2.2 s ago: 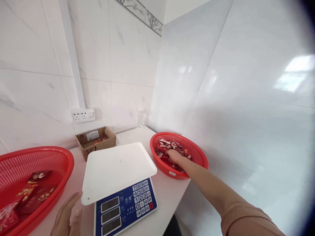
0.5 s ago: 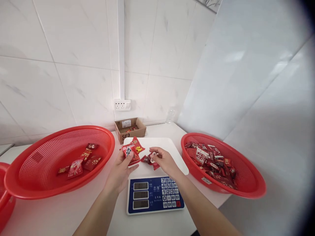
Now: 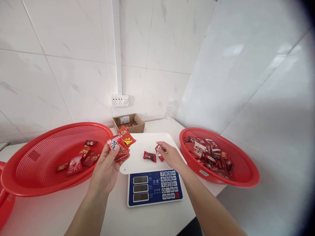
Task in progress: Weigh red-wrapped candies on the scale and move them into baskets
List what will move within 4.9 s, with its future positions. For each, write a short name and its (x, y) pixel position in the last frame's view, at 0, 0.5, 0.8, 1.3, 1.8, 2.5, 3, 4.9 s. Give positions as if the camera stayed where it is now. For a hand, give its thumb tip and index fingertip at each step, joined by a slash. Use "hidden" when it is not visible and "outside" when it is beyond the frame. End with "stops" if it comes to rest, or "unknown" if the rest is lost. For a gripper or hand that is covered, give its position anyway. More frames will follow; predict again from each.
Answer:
square red candy packet with black character: (116, 146) (118, 147) (130, 155) (132, 155) (141, 158) (154, 162) stops
long red and yellow candy packet: (127, 137) (128, 138) (139, 145) (160, 148) (176, 151) (152, 144) stops
left hand: (119, 145)/(118, 140) (121, 146)/(120, 141) (133, 154)/(134, 144) (137, 156)/(138, 151) (143, 163)/(143, 149) (142, 162)/(144, 157) (127, 152)/(127, 148) (129, 152)/(128, 148)
right hand: (158, 148)/(155, 143) (153, 160)/(147, 153) (151, 150)/(145, 146) (166, 145)/(164, 145) (184, 149)/(183, 147) (160, 153)/(162, 141) (154, 183)/(150, 172) (196, 153)/(198, 156)

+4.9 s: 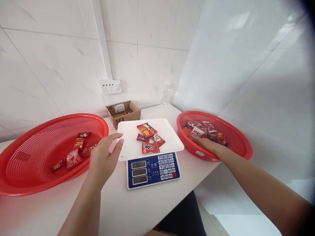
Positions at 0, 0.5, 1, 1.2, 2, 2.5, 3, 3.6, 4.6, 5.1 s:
small red and cream candy: hidden (198, 134) (156, 139) (154, 139) (154, 139) (154, 139) (154, 139) hidden hidden hidden
left hand: (121, 140)/(121, 136) (122, 141)/(121, 137) (123, 142)/(122, 136) (120, 141)/(120, 136) (118, 140)/(119, 136) (130, 144)/(129, 138) (150, 160)/(147, 142) (133, 144)/(132, 132) unknown
right hand: (192, 135)/(194, 138) (198, 129)/(196, 128) (160, 134)/(156, 134) (163, 133)/(160, 132) (187, 144)/(185, 148) (188, 153)/(191, 163) (180, 156)/(181, 165) (138, 147)/(139, 137) (154, 140)/(154, 138) (170, 146)/(166, 140)

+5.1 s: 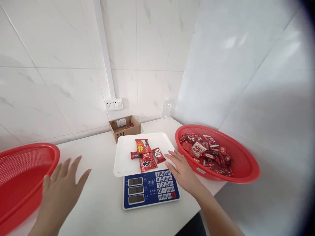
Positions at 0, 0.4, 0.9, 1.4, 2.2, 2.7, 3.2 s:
square red candy packet with black character: (147, 163) (147, 163) (147, 163) (147, 163) (145, 163) (110, 171) (57, 183)
small dark red candy: (135, 155) (135, 155) (135, 155) (135, 155) (135, 157) (105, 157) (54, 171)
small red candy with white round label: (158, 155) (158, 155) (161, 153) (133, 175) (92, 159) stops
red plastic basket: (20, 184) (29, 184) (42, 186) stops
right hand: (166, 163)/(163, 156) (159, 159)/(157, 153) (163, 157)/(156, 150) (136, 186)/(129, 170) (145, 168)/(141, 159) (149, 157)/(146, 154) (134, 155)/(135, 144)

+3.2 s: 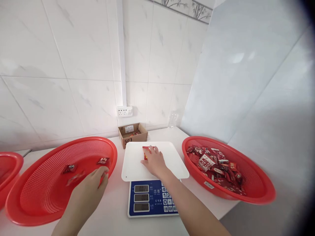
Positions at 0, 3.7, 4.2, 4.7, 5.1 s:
long red and yellow candy packet: (147, 152) (79, 163) stops
white candy packet with red print: (206, 163) (206, 163) (205, 165) (178, 140) (125, 167)
dark red candy packet with gold print: hidden hidden hidden (192, 156) (145, 178)
left hand: (101, 178)/(107, 175) (131, 182)/(133, 171) (131, 181)/(134, 171) (138, 181)/(138, 166) (136, 169)/(141, 162)
right hand: (142, 161)/(143, 150) (210, 180)/(205, 170) (215, 172)/(205, 168) (190, 154)/(183, 143) (146, 180)/(131, 172)

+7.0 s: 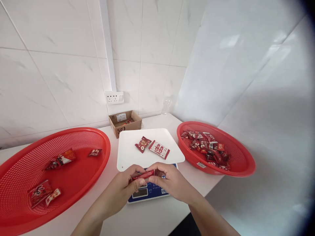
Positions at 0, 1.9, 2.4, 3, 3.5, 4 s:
slim red candy bar with white label: (144, 175) (144, 159) stops
red candy packet with gold lettering: hidden hidden hidden hidden (185, 126) (144, 146)
shiny red and pink candy packet: hidden hidden hidden hidden (186, 149) (141, 169)
left hand: (145, 176)/(147, 176) (119, 157)/(118, 149) (120, 158)/(119, 152) (121, 160)/(120, 152) (137, 169)/(138, 159) (144, 170)/(143, 154)

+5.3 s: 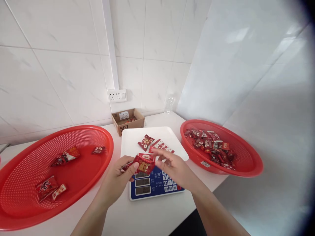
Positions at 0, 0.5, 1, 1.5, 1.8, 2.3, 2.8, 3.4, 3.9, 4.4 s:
red candy packet with gold lettering: (143, 166) (162, 152) stops
shiny red and pink candy packet: (126, 167) (121, 156) (127, 158) (125, 160) (142, 212) (148, 230) (150, 232) (149, 227) (150, 225) (159, 167)
left hand: (139, 162)/(142, 161) (126, 153)/(120, 147) (131, 156)/(126, 152) (126, 155)/(127, 154) (148, 220)/(145, 211) outside outside outside/(137, 234) outside/(142, 235) (141, 183)/(140, 168)
right hand: (155, 160)/(150, 150) (168, 154)/(163, 149) (168, 154)/(163, 147) (174, 154)/(170, 150) (157, 215)/(154, 203) outside outside outside outside (166, 169)/(171, 176)

